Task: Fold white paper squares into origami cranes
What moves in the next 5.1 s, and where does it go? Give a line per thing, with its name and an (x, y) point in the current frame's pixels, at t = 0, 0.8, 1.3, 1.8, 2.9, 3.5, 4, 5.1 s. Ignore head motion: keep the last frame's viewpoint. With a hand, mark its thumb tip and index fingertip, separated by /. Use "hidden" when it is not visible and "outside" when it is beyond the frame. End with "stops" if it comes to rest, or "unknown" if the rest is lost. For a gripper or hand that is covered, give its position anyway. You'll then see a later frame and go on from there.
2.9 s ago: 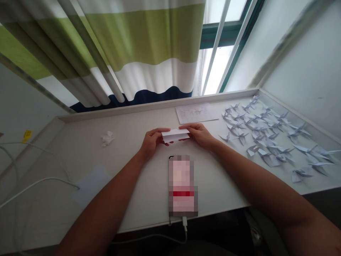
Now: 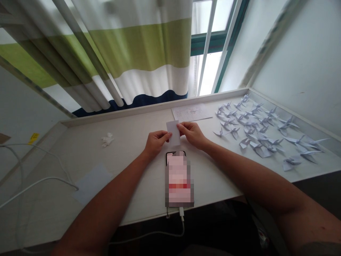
left hand: (174, 134)/(172, 138) (172, 133)/(170, 138) (169, 131)/(169, 136) (169, 130)/(167, 137) (168, 129)/(163, 133) (163, 129)/(165, 132) (172, 133)/(165, 128) (177, 135)/(174, 138)
right hand: (176, 124)/(177, 132) (174, 129)/(179, 138) (171, 136)/(178, 142) (171, 136)/(180, 145) (176, 129)/(177, 130) (182, 128)/(179, 131) (173, 135)/(173, 135) (176, 124)/(179, 131)

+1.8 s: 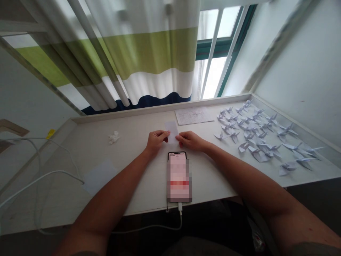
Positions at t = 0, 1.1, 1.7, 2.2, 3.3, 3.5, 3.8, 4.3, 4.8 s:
white paper square: (172, 134) (174, 132) (175, 135) (173, 135) (179, 136) (179, 136) (177, 136) (175, 135) (174, 133)
left hand: (171, 132)/(170, 138) (171, 130)/(166, 134) (166, 130)/(168, 133) (175, 134)/(168, 129) (179, 137)/(176, 139) (177, 135)/(176, 139) (176, 131)/(174, 138) (174, 130)/(172, 136) (172, 128)/(171, 135)
right hand: (173, 137)/(182, 145) (178, 131)/(179, 131) (184, 130)/(180, 133) (175, 136)/(175, 136) (179, 126)/(181, 132) (179, 125)/(180, 132) (179, 125)/(179, 131) (180, 124)/(177, 134) (175, 129)/(176, 141)

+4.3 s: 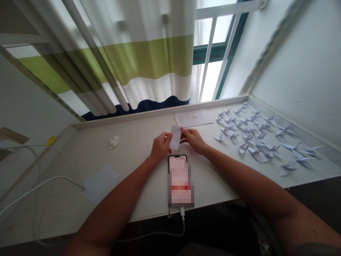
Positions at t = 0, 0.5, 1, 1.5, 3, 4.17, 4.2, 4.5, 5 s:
left hand: (174, 133)/(173, 140) (172, 131)/(171, 138) (170, 128)/(168, 136) (173, 132)/(171, 139) (174, 131)/(173, 139) (179, 134)/(174, 141) (180, 135)/(175, 142) (181, 137)/(175, 144) (173, 131)/(171, 135)
right hand: (180, 127)/(177, 137) (175, 132)/(176, 144) (171, 137)/(175, 149) (178, 130)/(181, 143) (176, 132)/(178, 145) (178, 131)/(182, 142) (179, 130)/(183, 141) (182, 127)/(186, 141) (176, 133)/(178, 132)

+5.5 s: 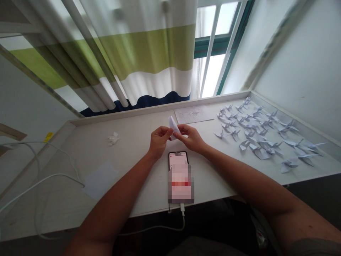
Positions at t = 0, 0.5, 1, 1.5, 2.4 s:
left hand: (174, 129)/(170, 134) (172, 129)/(165, 131) (171, 129)/(166, 128) (174, 133)/(169, 128) (172, 132)/(169, 129)
right hand: (172, 133)/(173, 131) (182, 128)/(182, 125) (181, 124)/(183, 128) (177, 130)/(180, 130) (179, 129)/(177, 128)

